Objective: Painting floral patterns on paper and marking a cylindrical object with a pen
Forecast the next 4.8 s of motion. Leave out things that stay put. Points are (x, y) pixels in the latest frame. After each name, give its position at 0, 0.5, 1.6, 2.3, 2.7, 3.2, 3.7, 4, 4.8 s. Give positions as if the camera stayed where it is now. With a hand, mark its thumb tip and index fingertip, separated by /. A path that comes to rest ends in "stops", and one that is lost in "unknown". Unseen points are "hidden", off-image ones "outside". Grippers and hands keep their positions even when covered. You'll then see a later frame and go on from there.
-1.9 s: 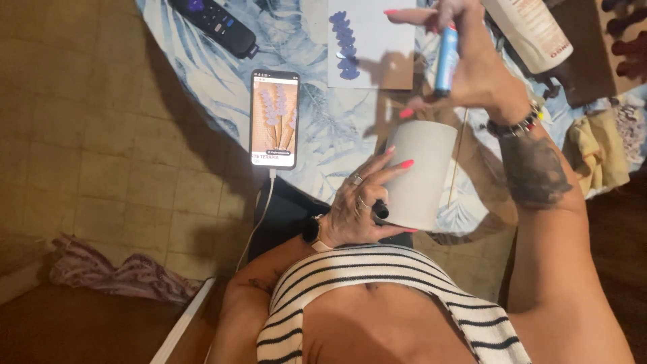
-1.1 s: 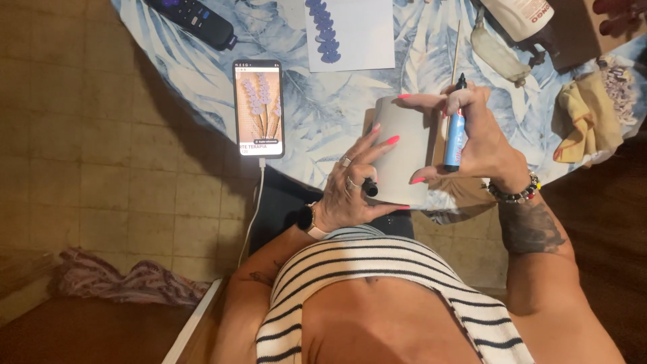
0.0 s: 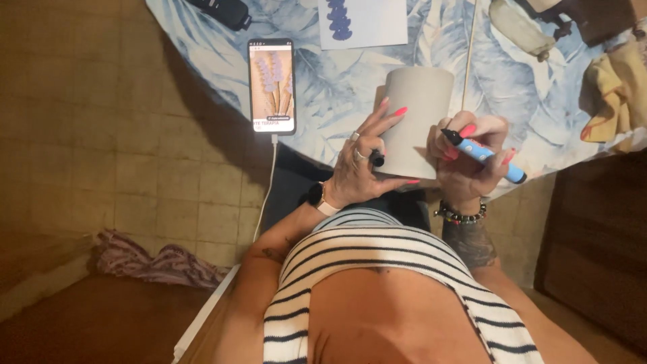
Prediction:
black marker cap: (377, 159) (375, 158) (377, 160) (376, 161) (377, 162) (376, 162) (376, 162) (375, 162) (298, 75)
left hand: (421, 181)/(386, 155) (420, 179)/(387, 154) (421, 180)/(388, 153) (421, 182)/(387, 154) (420, 182)/(388, 154) (420, 182)/(388, 156) (420, 183)/(386, 156) (419, 183)/(387, 156) (331, 82)/(303, 100)
right hand: (512, 156)/(473, 133) (501, 150)/(458, 136) (486, 150)/(460, 136) (483, 149)/(458, 137) (484, 151)/(459, 137) (483, 151)/(459, 138) (481, 152)/(457, 138) (482, 151)/(459, 139) (479, 147)/(455, 139)

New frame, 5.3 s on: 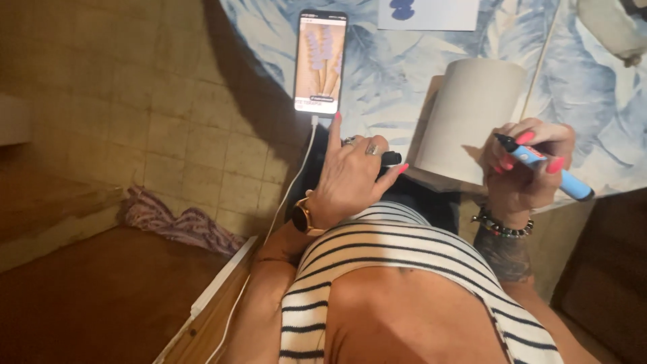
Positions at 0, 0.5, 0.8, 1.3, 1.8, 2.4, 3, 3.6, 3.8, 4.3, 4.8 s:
black marker cap: (390, 159) (390, 131) (396, 108) (395, 109) (393, 184) (412, 202) (349, 133) (288, 56) (284, 56) (283, 52) (327, 169)
left hand: (406, 165)/(382, 150) (385, 136)/(378, 125) (386, 118)/(383, 104) (389, 117)/(382, 102) (405, 182)/(402, 174) (439, 220)/(410, 198) (380, 129)/(353, 124) (329, 86)/(314, 29) (323, 78)/(310, 46) (319, 70)/(295, 33) (377, 184)/(359, 154)
right hand: (554, 159)/(527, 144) (552, 158)/(527, 143) (554, 157)/(529, 144) (554, 158)/(527, 144) (553, 157)/(526, 145) (553, 158)/(528, 139) (553, 150)/(536, 136) (554, 146)/(533, 134) (556, 146)/(534, 134) (552, 144)/(533, 132) (549, 147)/(530, 134)

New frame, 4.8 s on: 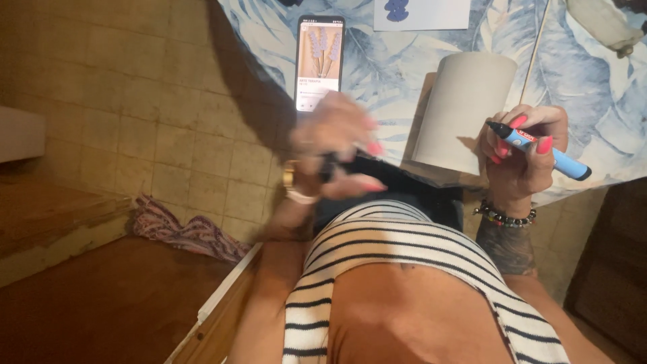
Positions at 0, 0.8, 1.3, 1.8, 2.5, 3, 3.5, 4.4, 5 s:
light blue marker pen: (540, 150) (544, 157) (567, 161) (532, 170) (543, 152) (529, 169) stops
black marker cap: (328, 165) (418, 139) stops
left hand: (376, 178)/(358, 150) (458, 179)/(428, 137) (455, 179)/(427, 136) (455, 175)/(425, 134) (453, 169)/(426, 132) stops
right hand: (540, 139)/(522, 128) (554, 146)/(530, 128) (523, 152)/(529, 144) (489, 157)/(499, 148) (507, 139)/(513, 148) (494, 149)/(502, 149) stops

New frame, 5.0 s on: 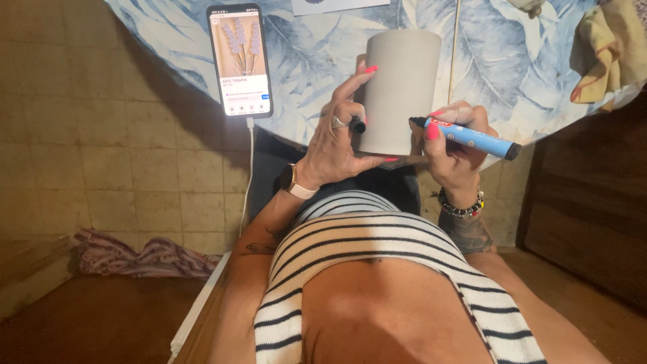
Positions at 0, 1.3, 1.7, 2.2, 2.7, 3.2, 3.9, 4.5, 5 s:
light blue marker pen: (467, 136) (468, 141) (469, 152) (463, 166) (482, 151) (466, 155) (462, 155) (469, 134) (477, 110)
right hand: (433, 123)/(442, 119) (432, 126)/(441, 126) (433, 139)/(442, 141) (426, 154)/(437, 160) (447, 144)/(453, 140) (428, 151)/(434, 150) (424, 150)/(432, 149) (432, 130)/(439, 131) (437, 105)/(445, 105)

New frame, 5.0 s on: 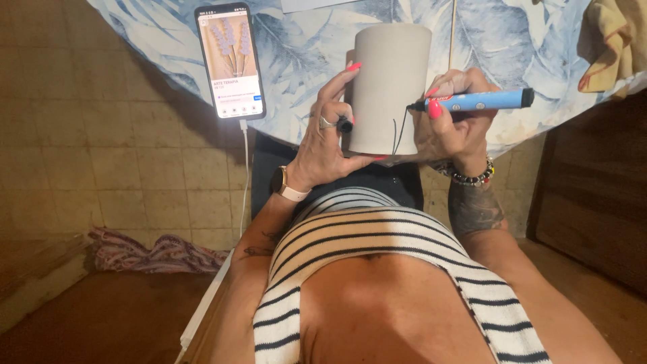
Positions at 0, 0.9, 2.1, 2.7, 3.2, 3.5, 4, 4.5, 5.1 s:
light gray cylindrical vase: (389, 90) (390, 92) (397, 89) (397, 89) (398, 89) (399, 91) (400, 91) stops
light blue marker pen: (473, 102) (473, 90) (468, 148) (469, 147) (471, 142) (483, 123) (494, 109) (506, 171) (486, 177)
black marker cap: (345, 125) (343, 126) (343, 125) (345, 126) (344, 127) (344, 128) (344, 129) (383, 166) (415, 183)
left hand: (386, 152)/(353, 119) (385, 152)/(353, 121) (387, 150)/(357, 118) (389, 152)/(357, 118) (389, 152)/(358, 118) (387, 153)/(357, 122) (386, 162)/(357, 123) (400, 182)/(393, 152) (432, 206)/(423, 171)
right hand: (431, 99)/(440, 98) (430, 86)/(441, 85) (427, 147)/(432, 146) (429, 145)/(434, 144) (432, 139)/(437, 139) (441, 119)/(448, 120) (457, 105)/(461, 104) (455, 176)/(458, 158) (447, 184)/(445, 165)

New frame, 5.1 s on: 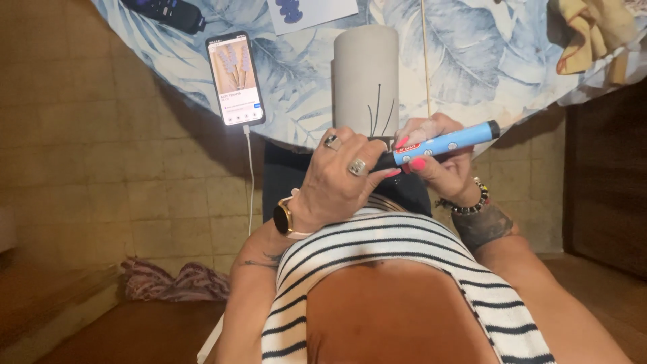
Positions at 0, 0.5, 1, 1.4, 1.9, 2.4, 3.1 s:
light gray cylindrical vase: (366, 83) (366, 83) (366, 83) (358, 88) (317, 58) outside outside
light blue marker pen: (441, 145) (521, 59) outside (471, 4) (443, 35) stops
black marker cap: (384, 161) (429, 93) (443, 80) (451, 73) (461, 64) stops
left hand: (394, 174)/(386, 146) (411, 148)/(368, 87) (305, 132)/(277, 90) (311, 144)/(280, 103) (188, 120)/(140, 80) (147, 121)/(98, 89) (132, 41)/outside
right hand: (415, 161)/(413, 145) (480, 69)/(459, 73) (488, 2)/(514, 3) (362, 46)/(366, 50) (346, 32)/(353, 29) outside (236, 33)/outside

